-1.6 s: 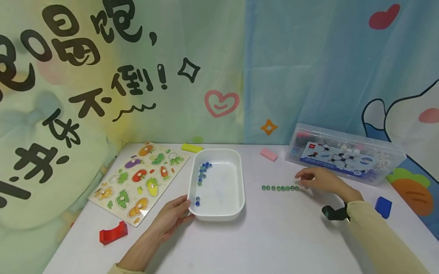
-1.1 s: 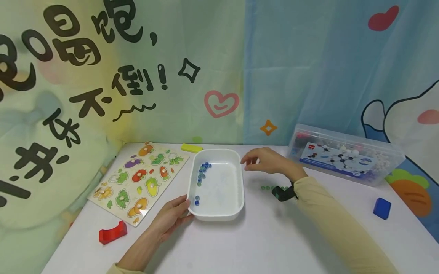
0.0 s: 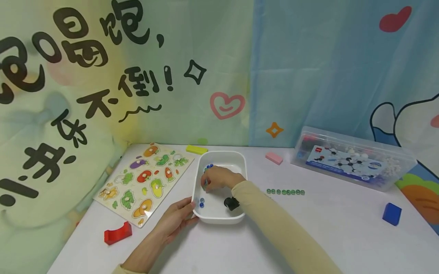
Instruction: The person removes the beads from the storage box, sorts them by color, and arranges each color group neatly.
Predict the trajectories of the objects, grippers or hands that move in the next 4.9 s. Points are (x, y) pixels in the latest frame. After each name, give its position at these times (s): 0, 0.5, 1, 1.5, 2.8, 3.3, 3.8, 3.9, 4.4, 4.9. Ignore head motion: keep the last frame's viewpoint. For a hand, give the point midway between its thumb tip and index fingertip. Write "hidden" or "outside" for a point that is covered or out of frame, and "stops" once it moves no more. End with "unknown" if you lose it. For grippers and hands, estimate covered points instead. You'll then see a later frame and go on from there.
green glass bead: (204, 186) (216, 178) (283, 172) (309, 193) stops
right hand: (211, 188) (222, 179) (287, 173) (310, 191) (271, 167) (217, 167) (211, 177) (211, 177) (214, 178) (218, 172)

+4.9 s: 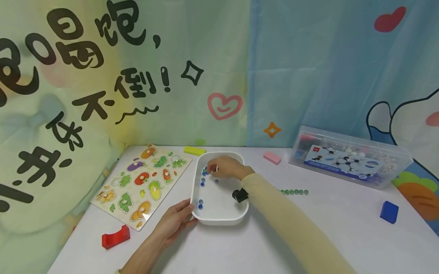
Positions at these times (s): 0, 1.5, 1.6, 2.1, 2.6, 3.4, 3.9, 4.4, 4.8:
green glass bead: (209, 172) (313, 192) stops
right hand: (217, 173) (314, 192) (313, 192) (311, 191) (308, 181) (219, 166) (213, 170) (213, 175) (214, 169)

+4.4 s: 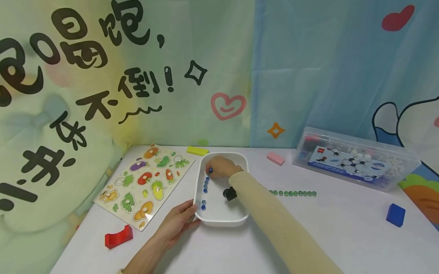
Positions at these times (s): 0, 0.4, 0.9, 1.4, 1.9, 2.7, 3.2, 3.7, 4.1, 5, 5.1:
green glass bead: (208, 172) (211, 169) (244, 161) (312, 184) (319, 192) stops
dark blue glass bead: (203, 207) (203, 207) (203, 207) (203, 207) (203, 207) (203, 207) (203, 207) (203, 207) (203, 207) (205, 200) (215, 192)
right hand: (215, 176) (217, 169) (248, 163) (313, 183) (321, 192) (316, 180) (247, 174) (209, 195) (211, 205) (215, 197) (222, 191)

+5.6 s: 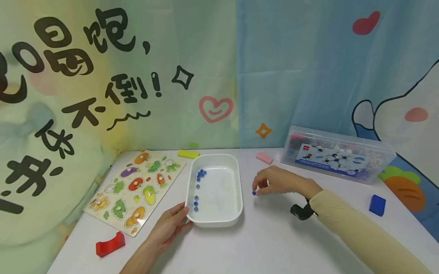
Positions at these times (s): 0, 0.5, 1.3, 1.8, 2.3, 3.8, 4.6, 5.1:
dark blue glass bead: (254, 193) (268, 213) stops
light blue glass bead: (196, 198) (196, 198) (196, 198) (196, 198) (196, 198) (255, 191) (274, 213) (273, 214)
right hand: (259, 192) (274, 210) (269, 200) (222, 186) (201, 197) (259, 191) (278, 212) (277, 207)

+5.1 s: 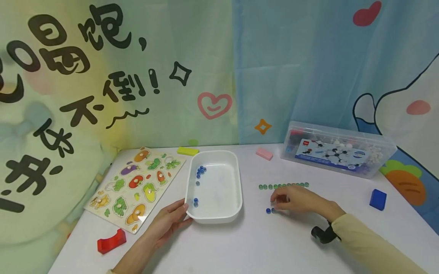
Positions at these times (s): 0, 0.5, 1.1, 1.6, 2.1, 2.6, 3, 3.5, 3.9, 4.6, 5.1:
dark blue glass bead: (195, 199) (195, 199) (195, 199) (195, 200) (217, 178) (264, 183) (277, 204) (277, 208) stops
right hand: (277, 203) (235, 184) (203, 198) (203, 199) (223, 178) (269, 183) (282, 203) (281, 208) (281, 208) (255, 185) (205, 189)

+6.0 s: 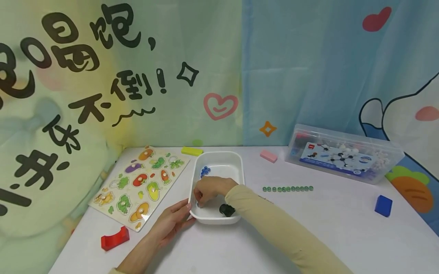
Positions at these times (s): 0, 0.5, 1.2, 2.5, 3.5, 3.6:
light blue glass bead: (198, 203) (212, 185) (283, 201) (285, 212) hidden hidden
right hand: (207, 203) (220, 185) (288, 200) (281, 193) (209, 184) (209, 184)

